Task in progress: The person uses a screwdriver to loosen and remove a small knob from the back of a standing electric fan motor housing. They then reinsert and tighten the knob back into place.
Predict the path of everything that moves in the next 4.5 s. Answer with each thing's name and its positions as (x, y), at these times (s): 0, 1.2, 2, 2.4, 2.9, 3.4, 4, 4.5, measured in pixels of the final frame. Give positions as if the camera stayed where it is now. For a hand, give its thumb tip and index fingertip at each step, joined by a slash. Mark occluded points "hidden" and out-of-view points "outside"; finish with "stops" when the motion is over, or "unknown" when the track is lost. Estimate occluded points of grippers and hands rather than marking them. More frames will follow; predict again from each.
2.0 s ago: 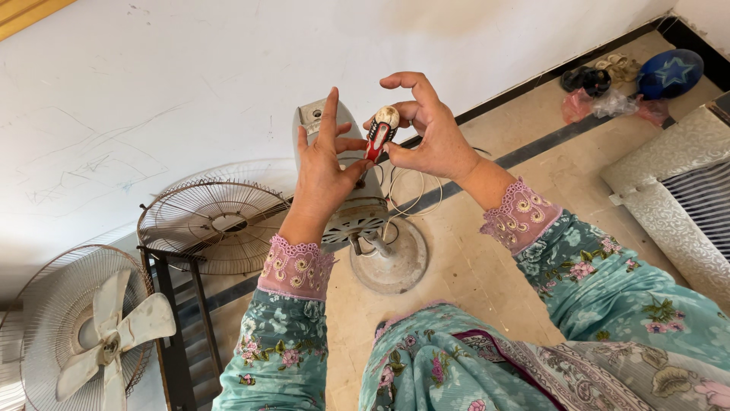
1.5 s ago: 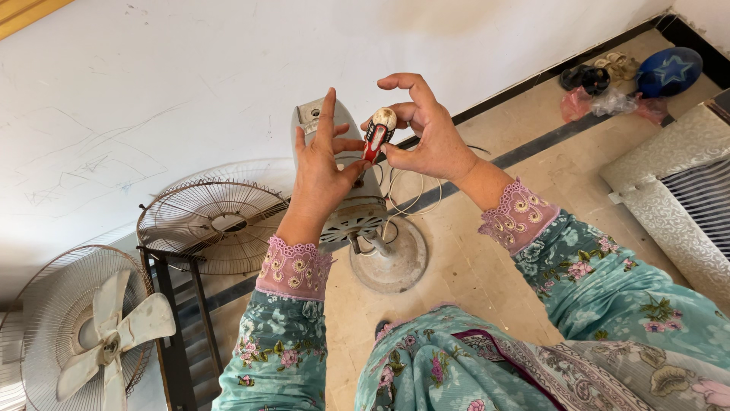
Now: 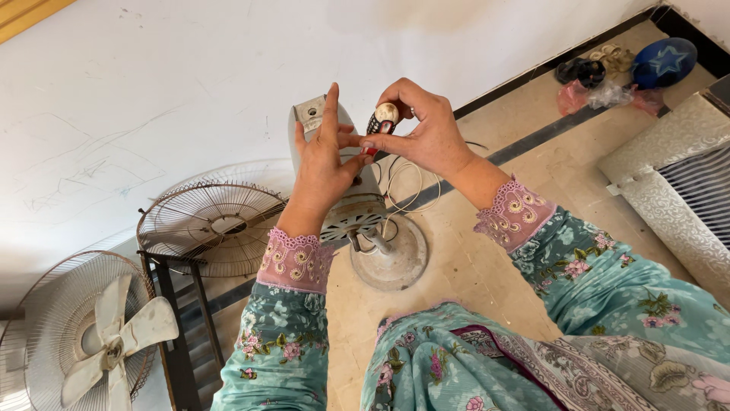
right hand: (363, 140)/(381, 111) (364, 140)/(392, 72) (364, 138)/(400, 62) (363, 136)/(396, 64) (365, 140)/(390, 74) (368, 145)/(386, 73) (375, 140)/(385, 80) (374, 135)/(387, 80)

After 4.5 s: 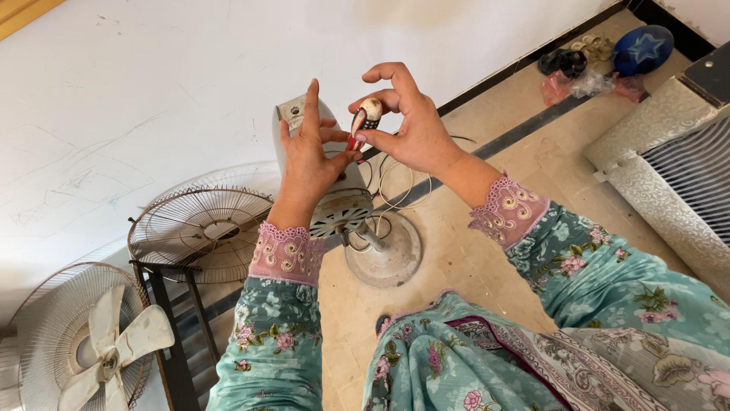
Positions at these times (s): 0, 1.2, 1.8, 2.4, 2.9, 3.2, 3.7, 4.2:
right hand: (358, 135)/(367, 80) (348, 134)/(365, 67) (356, 129)/(369, 60) (350, 126)/(361, 64) (348, 127)/(364, 60) (349, 129)/(355, 65) (350, 127)/(373, 37) (347, 121)/(368, 47)

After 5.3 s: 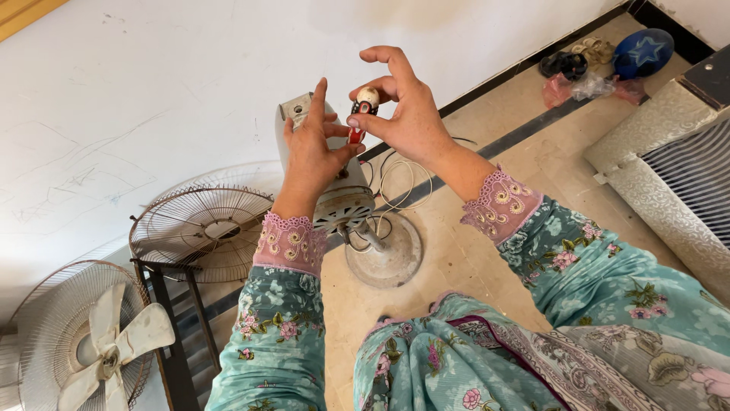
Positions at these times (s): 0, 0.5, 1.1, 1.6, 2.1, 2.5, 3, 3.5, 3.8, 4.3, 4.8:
screwdriver with stars-and-stripes handle: (362, 115) (361, 112) (361, 112) (361, 112) (359, 113) (358, 112) (356, 111) (355, 114) (347, 111) (339, 105) (344, 105)
left hand: (365, 149)/(318, 78) (366, 148)/(321, 81) (366, 146)/(322, 80) (365, 146)/(318, 78) (365, 146)/(317, 76) (364, 146)/(315, 78) (364, 144)/(312, 76) (363, 144)/(317, 80) (360, 142)/(312, 79) (356, 134)/(300, 77) (361, 133)/(309, 77)
right hand: (349, 120)/(363, 57) (350, 118)/(363, 59) (348, 121)/(365, 62) (348, 120)/(360, 60) (347, 122)/(357, 63) (348, 122)/(360, 65) (350, 119)/(359, 66) (348, 131)/(348, 74) (367, 133)/(361, 89) (356, 169)/(354, 159) (360, 168)/(360, 163)

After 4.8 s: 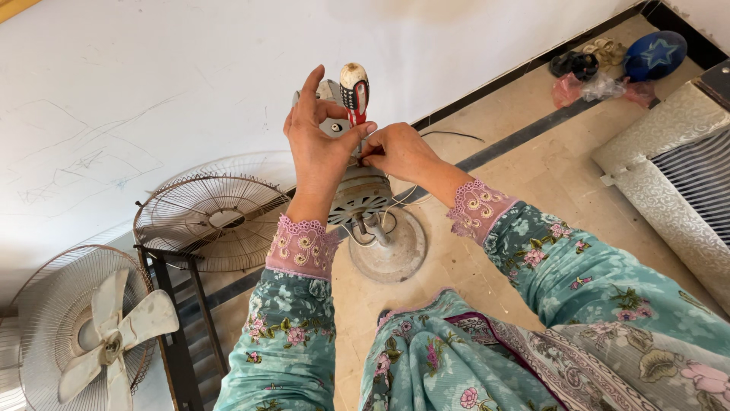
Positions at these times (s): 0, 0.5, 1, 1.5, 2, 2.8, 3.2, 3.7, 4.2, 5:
screwdriver with stars-and-stripes handle: (356, 98) (349, 103) (353, 100) (309, 132) (244, 201) (121, 320) (86, 318) (34, 281) outside outside
small dark screw: (360, 161) (374, 135) (378, 120) (336, 147) (277, 208) (157, 318) (145, 329) (163, 321) hidden hidden
left hand: (371, 127)/(322, 68) (369, 130)/(316, 70) (375, 127)/(317, 64) (334, 153)/(263, 106) (273, 214)/(197, 186) (152, 326)/(51, 312) (117, 331)/(18, 312) (67, 294)/outside outside outside
right hand: (369, 162)/(368, 157) (377, 141)/(384, 136) (378, 122)/(386, 113) (338, 150)/(339, 141) (287, 202)/(284, 197) (168, 312)/(162, 307) (157, 329)/(155, 321) (175, 324)/(173, 320) (85, 268)/(80, 259) (47, 188)/(41, 176)

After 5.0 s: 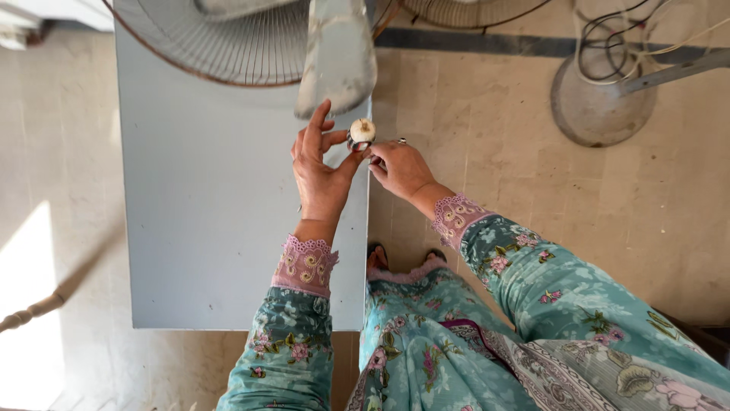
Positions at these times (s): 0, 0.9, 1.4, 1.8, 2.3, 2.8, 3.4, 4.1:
screwdriver with stars-and-stripes handle: (360, 137) (514, 85) outside outside outside outside outside outside
left hand: (367, 152)/(328, 103) (501, 107)/(505, 48) (712, 61)/outside outside outside outside outside outside
right hand: (371, 167)/(371, 158) (507, 100)/(536, 69) outside outside outside outside outside outside

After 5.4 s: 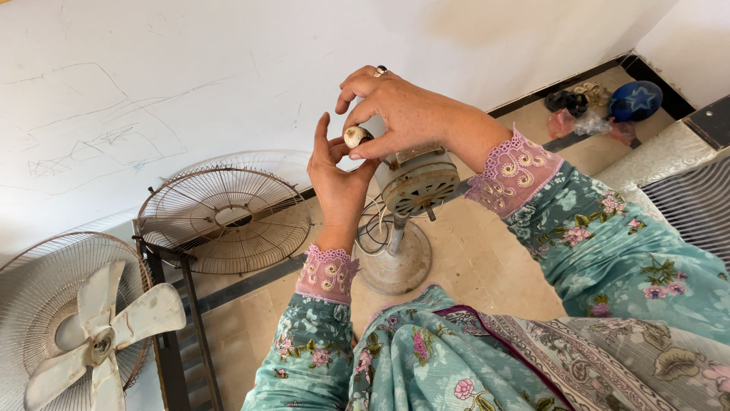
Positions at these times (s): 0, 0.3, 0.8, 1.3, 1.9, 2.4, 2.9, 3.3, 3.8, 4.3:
screwdriver with stars-and-stripes handle: (362, 140) (364, 135) (362, 135) (361, 137) (346, 135) (347, 136) (348, 138) stops
left hand: (379, 155)/(326, 115) (377, 153)/(330, 112) (379, 152)/(322, 107) (377, 156)/(322, 109) (367, 147)/(306, 110) (368, 149)/(306, 113) (368, 151)/(308, 113) stops
right hand: (361, 157)/(353, 141) (367, 151)/(356, 138) (361, 152)/(359, 129) (362, 152)/(355, 137) (384, 141)/(384, 136) (394, 155)/(395, 153) (396, 164)/(396, 155) (397, 162)/(397, 159) (394, 158)/(395, 154) (393, 160)/(392, 153)

